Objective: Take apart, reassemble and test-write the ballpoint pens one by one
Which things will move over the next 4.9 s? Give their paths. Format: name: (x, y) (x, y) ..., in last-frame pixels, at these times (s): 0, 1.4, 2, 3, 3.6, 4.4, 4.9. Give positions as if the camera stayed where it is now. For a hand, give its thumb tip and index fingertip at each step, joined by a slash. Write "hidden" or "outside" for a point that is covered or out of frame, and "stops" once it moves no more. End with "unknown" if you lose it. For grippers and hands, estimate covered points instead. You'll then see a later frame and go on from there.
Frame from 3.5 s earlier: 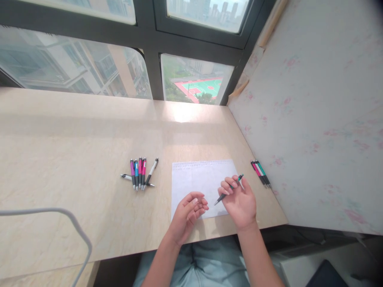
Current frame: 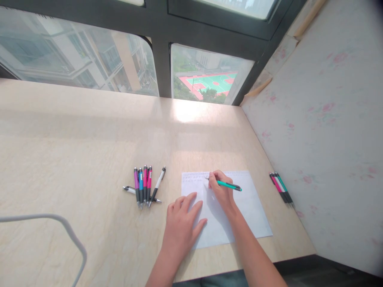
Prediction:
green ballpoint pen: (224, 184) (222, 185) (221, 184) (223, 182) (241, 186) (254, 200) (273, 201)
right hand: (212, 174)/(212, 183) (210, 175)/(212, 185) (209, 175)/(211, 186) (211, 174)/(215, 185) (227, 176)/(225, 177) (246, 200)/(250, 186) (276, 201)/(273, 198)

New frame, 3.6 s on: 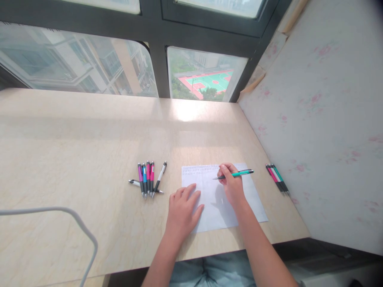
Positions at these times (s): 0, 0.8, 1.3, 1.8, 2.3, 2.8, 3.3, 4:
green ballpoint pen: (235, 175) (251, 190) (270, 191) (266, 187) (267, 183) (274, 177) (274, 178) (278, 182)
right hand: (222, 167)/(221, 169) (241, 190)/(245, 177) (270, 190)/(269, 188) (264, 189)/(265, 189) (268, 187)/(266, 189) (276, 181)/(276, 182) (275, 182)/(276, 183) (258, 190)/(256, 191)

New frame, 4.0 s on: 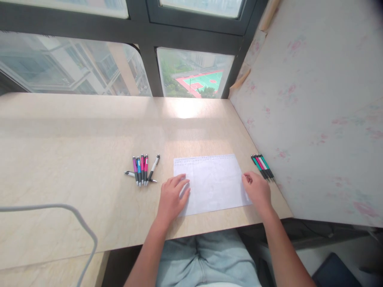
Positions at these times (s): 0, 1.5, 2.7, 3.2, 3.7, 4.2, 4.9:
white ballpoint pen barrel: (154, 166) (166, 166) (198, 203) (203, 212) (197, 212) (196, 213) (192, 199)
left hand: (187, 189)/(190, 183) (171, 170)/(171, 166) (198, 205)/(201, 198) (209, 216)/(212, 205) (203, 213)/(208, 204) (202, 213)/(208, 207) (194, 202)/(196, 196)
right hand: (244, 177)/(243, 178) (222, 198)/(217, 196) (222, 191)/(213, 194) (217, 192)/(211, 198) (214, 194)/(208, 204) (214, 193)/(216, 214) (209, 193)/(207, 204)

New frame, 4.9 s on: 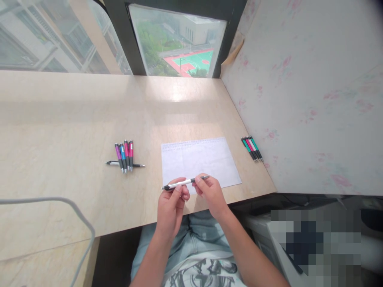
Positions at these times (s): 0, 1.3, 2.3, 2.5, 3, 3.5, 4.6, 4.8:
right hand: (196, 177)/(194, 187) (199, 186)/(197, 176) (199, 180)/(196, 184) (198, 186)/(194, 178) (198, 185)/(196, 177) (199, 182)/(198, 179) (205, 181)/(203, 178) (208, 181)/(209, 181)

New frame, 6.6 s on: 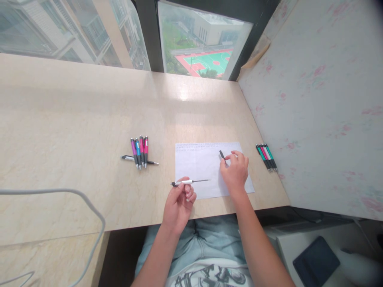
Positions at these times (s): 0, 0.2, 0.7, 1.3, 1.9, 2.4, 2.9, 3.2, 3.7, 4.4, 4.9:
white ballpoint pen barrel: (182, 183) (183, 183) (185, 183) (186, 182) (176, 181) (177, 182) (171, 181) (170, 181) (177, 181) (187, 182) (185, 181)
thin ink refill: (201, 180) (202, 180) (204, 181) (205, 183) (196, 180) (197, 181) (202, 181) (215, 166) (214, 162) stops
left hand: (184, 184)/(186, 180) (185, 184)/(187, 181) (188, 184)/(191, 181) (190, 183)/(193, 179) (180, 180)/(182, 179) (180, 181)/(183, 179) (174, 180)/(177, 177) (172, 179)/(175, 177) (180, 180)/(182, 178) (193, 182)/(195, 180) (189, 181)/(192, 181)
right hand: (225, 160)/(224, 161) (224, 163)/(225, 162) (223, 163)/(224, 161) (212, 186)/(209, 186) (223, 176)/(219, 176) (220, 164)/(218, 160) (214, 183)/(208, 183) (221, 174)/(218, 173) (222, 172)/(219, 169) (205, 184)/(203, 179) (211, 177)/(210, 182)

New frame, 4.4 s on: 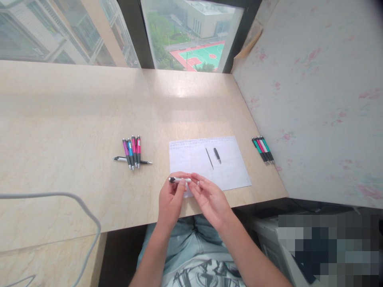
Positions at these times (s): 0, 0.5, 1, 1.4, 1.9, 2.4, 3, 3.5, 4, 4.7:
white ballpoint pen barrel: (180, 180) (178, 180) (172, 181) (174, 180) (179, 179) (189, 179) (185, 180) (191, 178) (189, 178) (194, 158)
left hand: (186, 180)/(188, 178) (181, 179)/(186, 179) (176, 180)/(181, 180) (177, 180)/(182, 180) (183, 179)/(182, 173) (193, 182)/(182, 167) (186, 179)/(181, 169) (194, 185)/(190, 171) (193, 186)/(190, 171) (195, 162)/(194, 154)
right hand: (198, 181)/(196, 176) (205, 174)/(205, 179) (209, 159)/(204, 158) (210, 159)/(206, 157) (214, 175)/(206, 173) (206, 184)/(202, 179) (210, 178)/(205, 175) (195, 179)/(192, 178) (192, 176)/(191, 180) (219, 181)/(216, 186)

